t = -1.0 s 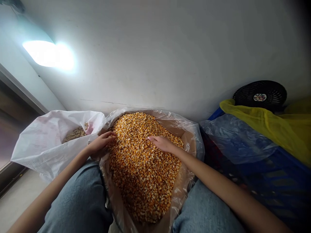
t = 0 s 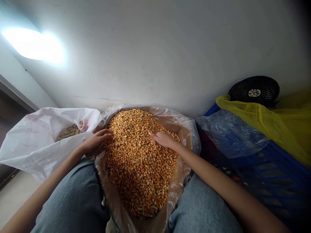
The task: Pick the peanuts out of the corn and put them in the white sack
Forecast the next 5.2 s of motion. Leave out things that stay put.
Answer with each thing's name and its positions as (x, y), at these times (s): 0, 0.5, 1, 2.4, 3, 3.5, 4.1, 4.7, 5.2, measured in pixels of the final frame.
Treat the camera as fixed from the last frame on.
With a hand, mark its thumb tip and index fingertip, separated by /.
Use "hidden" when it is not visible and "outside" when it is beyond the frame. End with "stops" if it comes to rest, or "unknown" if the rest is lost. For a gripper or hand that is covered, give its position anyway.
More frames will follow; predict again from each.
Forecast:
right hand: (150, 133)/(153, 141) (152, 132)/(156, 140) (150, 133)/(154, 140) (148, 137)/(150, 142) (147, 138)/(149, 142) (145, 139)/(150, 149) (145, 141)/(148, 150) (142, 143)/(145, 152) (140, 142)/(142, 148)

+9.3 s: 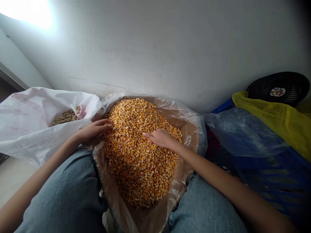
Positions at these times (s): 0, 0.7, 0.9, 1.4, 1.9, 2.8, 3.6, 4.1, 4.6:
right hand: (145, 133)/(152, 142) (149, 128)/(152, 137) (147, 132)/(152, 139) (149, 128)/(151, 134) (152, 125)/(156, 136) (153, 125)/(157, 135) (150, 128)/(153, 136) (150, 128)/(153, 137) (147, 133)/(152, 140)

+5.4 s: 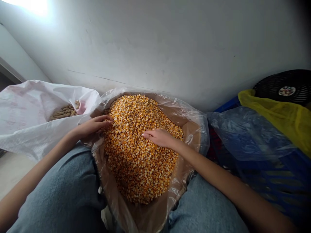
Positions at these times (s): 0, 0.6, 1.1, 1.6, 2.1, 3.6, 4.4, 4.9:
right hand: (144, 135)/(147, 138) (142, 138)/(146, 142) (140, 139)/(143, 142) (136, 142)/(139, 145) (136, 138)/(141, 143) (142, 132)/(147, 138) (146, 128)/(150, 135) (148, 128)/(153, 135)

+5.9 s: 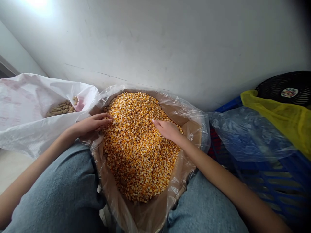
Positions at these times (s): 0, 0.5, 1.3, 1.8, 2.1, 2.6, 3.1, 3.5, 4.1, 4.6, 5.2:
right hand: (153, 122)/(156, 129) (155, 122)/(158, 129) (154, 122)/(157, 128) (153, 123)/(155, 129) (152, 124)/(153, 131) (150, 127)/(153, 134) (147, 130)/(149, 134) (143, 132)/(148, 137) (141, 133)/(149, 140) (139, 135)/(143, 139) (136, 137)/(139, 141)

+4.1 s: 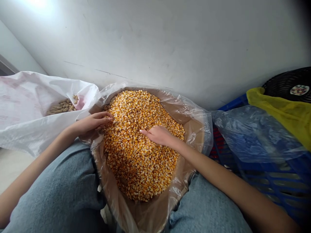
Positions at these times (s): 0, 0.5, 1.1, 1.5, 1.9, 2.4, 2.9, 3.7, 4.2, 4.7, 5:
right hand: (141, 132)/(150, 139) (139, 134)/(144, 138) (136, 136)/(140, 140) (135, 141)/(141, 144) (134, 141)/(140, 145) (138, 135)/(144, 140) (142, 129)/(145, 134) (145, 126)/(151, 135) (147, 124)/(152, 131) (152, 121)/(155, 129) (154, 120)/(157, 128)

